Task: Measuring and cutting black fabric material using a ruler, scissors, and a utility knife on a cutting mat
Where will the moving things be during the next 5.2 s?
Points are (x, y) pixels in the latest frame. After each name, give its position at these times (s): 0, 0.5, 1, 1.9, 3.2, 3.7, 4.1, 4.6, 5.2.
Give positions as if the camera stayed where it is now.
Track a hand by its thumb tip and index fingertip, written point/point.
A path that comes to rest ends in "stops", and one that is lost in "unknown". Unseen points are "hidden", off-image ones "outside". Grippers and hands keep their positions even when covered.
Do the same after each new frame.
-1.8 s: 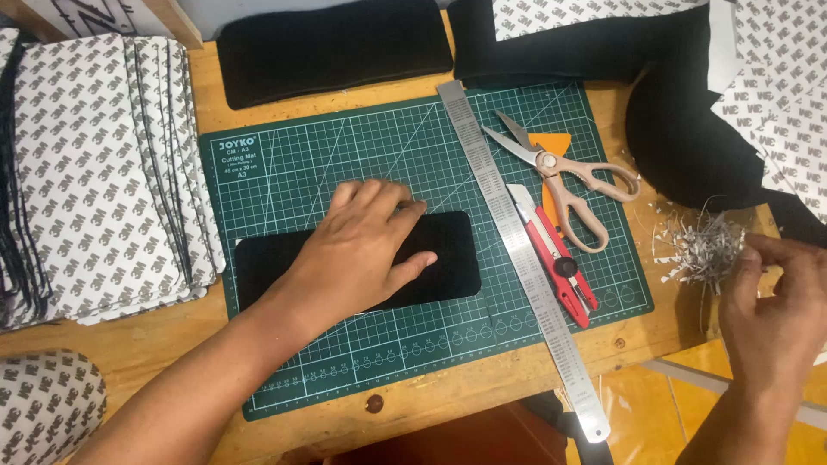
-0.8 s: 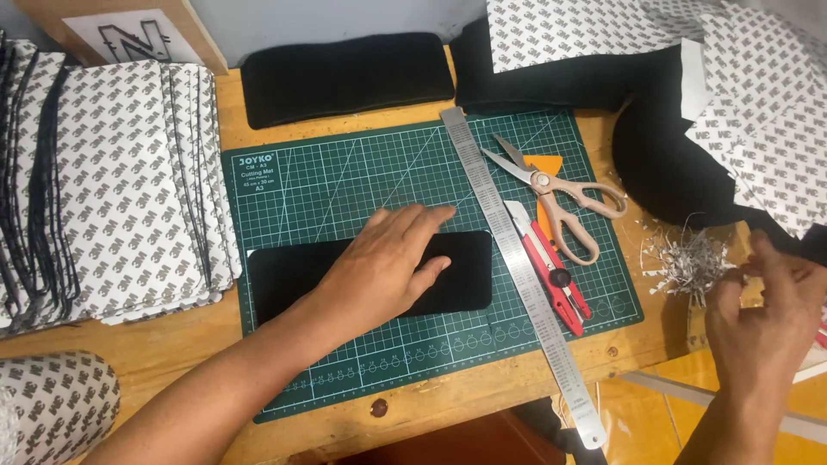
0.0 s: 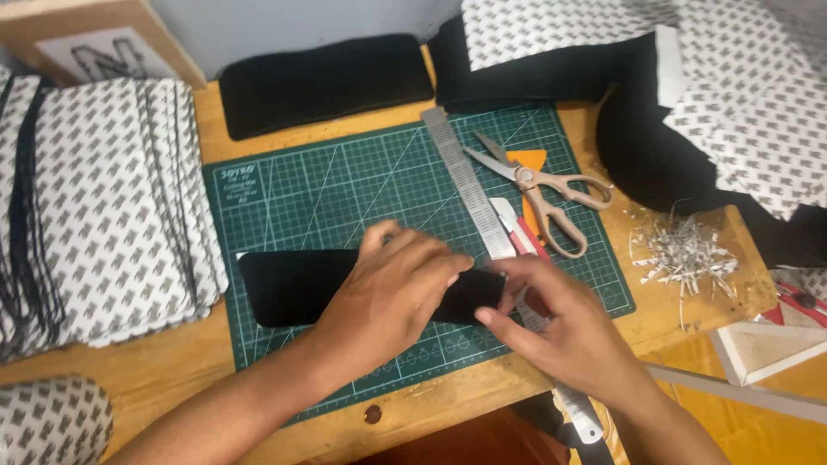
black rounded rectangular fabric piece: (370, 291) (357, 251) (350, 257) (343, 246) (348, 209) (338, 202) stops
scissors with beige handles: (535, 183) (535, 183) (533, 187) (541, 300) (504, 151) (481, 170) (474, 230) (468, 240) (464, 242)
left hand: (451, 279)/(466, 266) (452, 271)/(453, 263) (445, 275)/(438, 289) (434, 264)/(427, 279) (391, 238)/(425, 246) (389, 229)/(421, 218) (392, 235)/(430, 223) stops
right hand: (483, 318)/(485, 268) (527, 250)/(530, 231) (568, 242)/(555, 187) (525, 364)/(507, 302) (451, 219)/(464, 162) (466, 216)/(455, 164) (472, 280)/(439, 241) (475, 288)/(443, 250) (479, 293)/(446, 250)

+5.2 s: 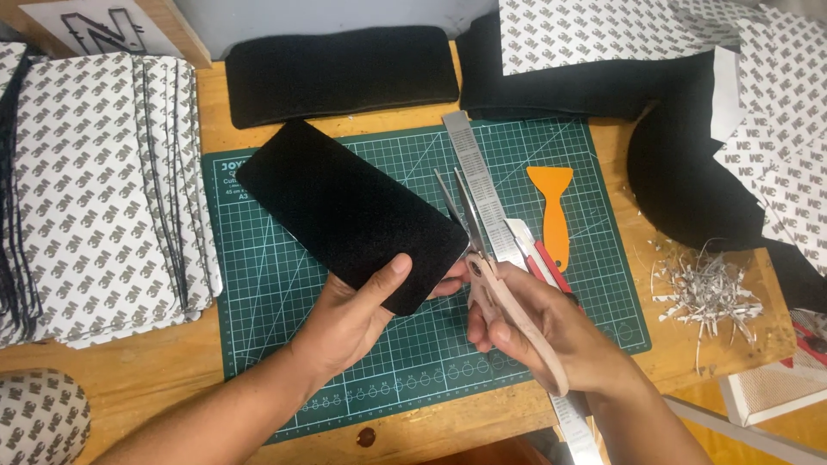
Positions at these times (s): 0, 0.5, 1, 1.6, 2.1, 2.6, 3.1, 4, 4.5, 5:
black rounded rectangular fabric piece: (351, 214) (354, 215) (352, 215) (352, 215) (352, 214) (351, 213) (426, 272) (399, 347) (379, 319) (388, 321)
scissors with beige handles: (482, 271) (484, 270) (483, 270) (480, 268) (482, 268) (503, 257) (550, 224) (527, 236) (461, 209) (462, 231)
left hand: (408, 263)/(445, 244) (409, 264)/(441, 240) (409, 262)/(446, 243) (409, 263)/(442, 244) (409, 261)/(442, 242) (408, 260)/(442, 240) (488, 369)/(503, 272) (406, 243)/(399, 251) (363, 215)/(381, 179) (375, 222)/(394, 185)
right hand: (496, 336)/(461, 277) (494, 332)/(456, 279) (492, 335)/(456, 283) (488, 330)/(455, 285) (481, 324)/(459, 287) (505, 310)/(460, 267) (511, 281)/(501, 228) (508, 294)/(489, 238) (457, 270)/(436, 211) (470, 300)/(446, 233)

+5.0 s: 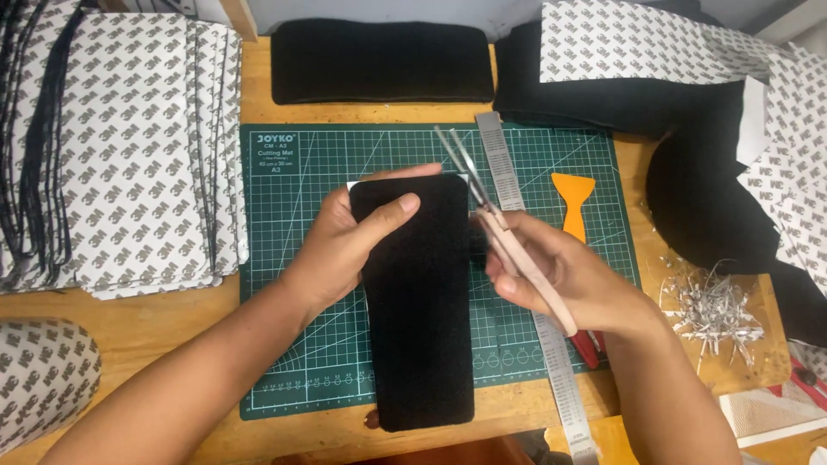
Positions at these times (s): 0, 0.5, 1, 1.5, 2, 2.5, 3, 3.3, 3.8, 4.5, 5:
black rounded rectangular fabric piece: (417, 301) (420, 309) (422, 310) (420, 310) (419, 309) (420, 309) (417, 309) (417, 309) (415, 310) (424, 326) (432, 314)
scissors with beige handles: (494, 223) (491, 222) (492, 223) (494, 223) (493, 224) (492, 223) (492, 224) (493, 224) (492, 226) (526, 196) (559, 180)
left hand: (416, 203)/(436, 170) (424, 207)/(443, 180) (427, 209)/(445, 182) (426, 210)/(448, 183) (426, 209)/(446, 183) (428, 210)/(445, 183) (426, 209)/(445, 184) (425, 208)/(444, 184) (424, 208)/(443, 186) (429, 244)/(429, 210) (438, 232)/(445, 217)
right hand: (497, 289)/(475, 225) (497, 288)/(474, 237) (495, 286)/(473, 239) (495, 286)/(472, 236) (497, 288)/(473, 233) (495, 282)/(473, 239) (496, 279)/(475, 236) (497, 279)/(476, 235) (496, 277)/(481, 238) (492, 255)/(502, 204) (527, 233)/(534, 190)

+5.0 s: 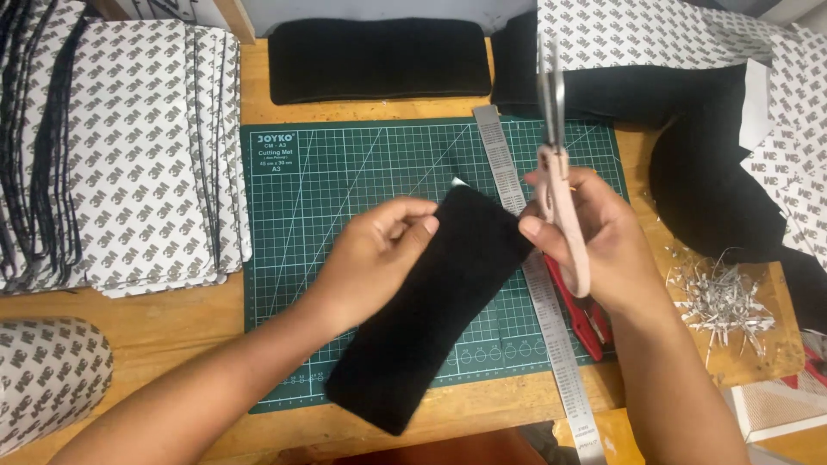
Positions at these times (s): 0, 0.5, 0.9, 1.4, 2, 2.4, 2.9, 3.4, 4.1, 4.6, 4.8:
black rounded rectangular fabric piece: (430, 307) (439, 299) (412, 243) (420, 221) (369, 182) (368, 172) stops
scissors with beige handles: (554, 171) (561, 175) (554, 174) (588, 158) (528, 195) (503, 204) (499, 203) stops
left hand: (434, 225)/(441, 211) (455, 274)/(443, 227) (433, 220)/(426, 182) (486, 307)/(508, 316) (424, 222)/(447, 203) (420, 217)/(444, 194) (423, 219)/(443, 212) (425, 219)/(447, 216) (423, 215)/(444, 198) stops
right hand: (523, 225)/(530, 182) (522, 235)/(536, 181) (517, 235)/(527, 192) (538, 220)/(538, 172) (506, 247)/(487, 202) (494, 264)/(469, 221) (489, 259)/(470, 224) (488, 260)/(470, 227) (490, 252)/(470, 219) (487, 252)/(470, 225) (487, 254)/(472, 226)

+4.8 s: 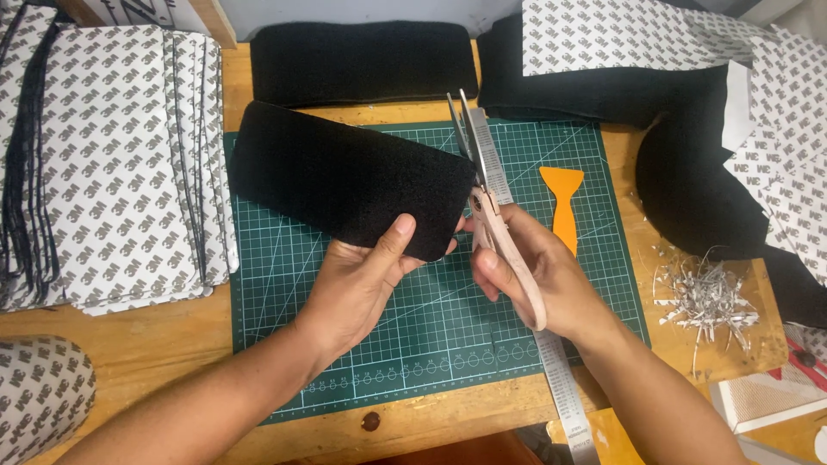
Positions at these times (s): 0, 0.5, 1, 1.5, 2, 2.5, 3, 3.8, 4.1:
black rounded rectangular fabric piece: (350, 180) (354, 198) (377, 214) stops
scissors with beige handles: (486, 207) (515, 189) (498, 207) (478, 230) (468, 234) (469, 232) (537, 182) (548, 177) (548, 177)
left hand: (410, 221)/(431, 199) (419, 227)/(464, 246) (433, 252)/(425, 214) (431, 249)/(431, 239) (424, 236)/(427, 235) (421, 232)/(421, 238) (379, 187)/(385, 183) (447, 257)/(455, 239) (457, 279)/(454, 256)
right hand: (478, 261)/(462, 232) (488, 239)/(507, 193) (470, 243)/(518, 174) (490, 236)/(502, 192) (491, 239)/(491, 199) (493, 249)/(493, 199) (517, 232)/(561, 159) (493, 253)/(492, 247) (468, 288)/(464, 275)

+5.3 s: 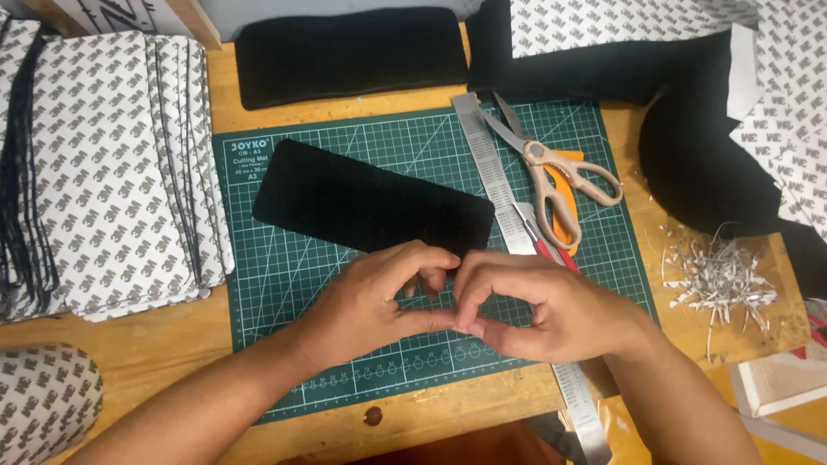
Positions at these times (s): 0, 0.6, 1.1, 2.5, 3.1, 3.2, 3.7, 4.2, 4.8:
black rounded rectangular fabric piece: (372, 208) (372, 208) (372, 208) (370, 210) (389, 249) (390, 249) (393, 250) (408, 275) (415, 283)
left hand: (458, 331)/(455, 269) (454, 306)/(438, 255) (439, 291)/(453, 279) (444, 273)/(432, 221) (441, 273)/(434, 262) (411, 237)/(394, 192) (407, 230)/(380, 182) (426, 249)/(408, 205) (421, 242)/(389, 175)
right hand: (471, 330)/(463, 330) (469, 298)/(448, 283) (558, 260)/(534, 249) (744, 263)/(740, 247) (460, 238)/(454, 205) (453, 218)/(448, 189) (474, 213)/(452, 205) (436, 234)/(454, 149) (460, 217)/(461, 147)

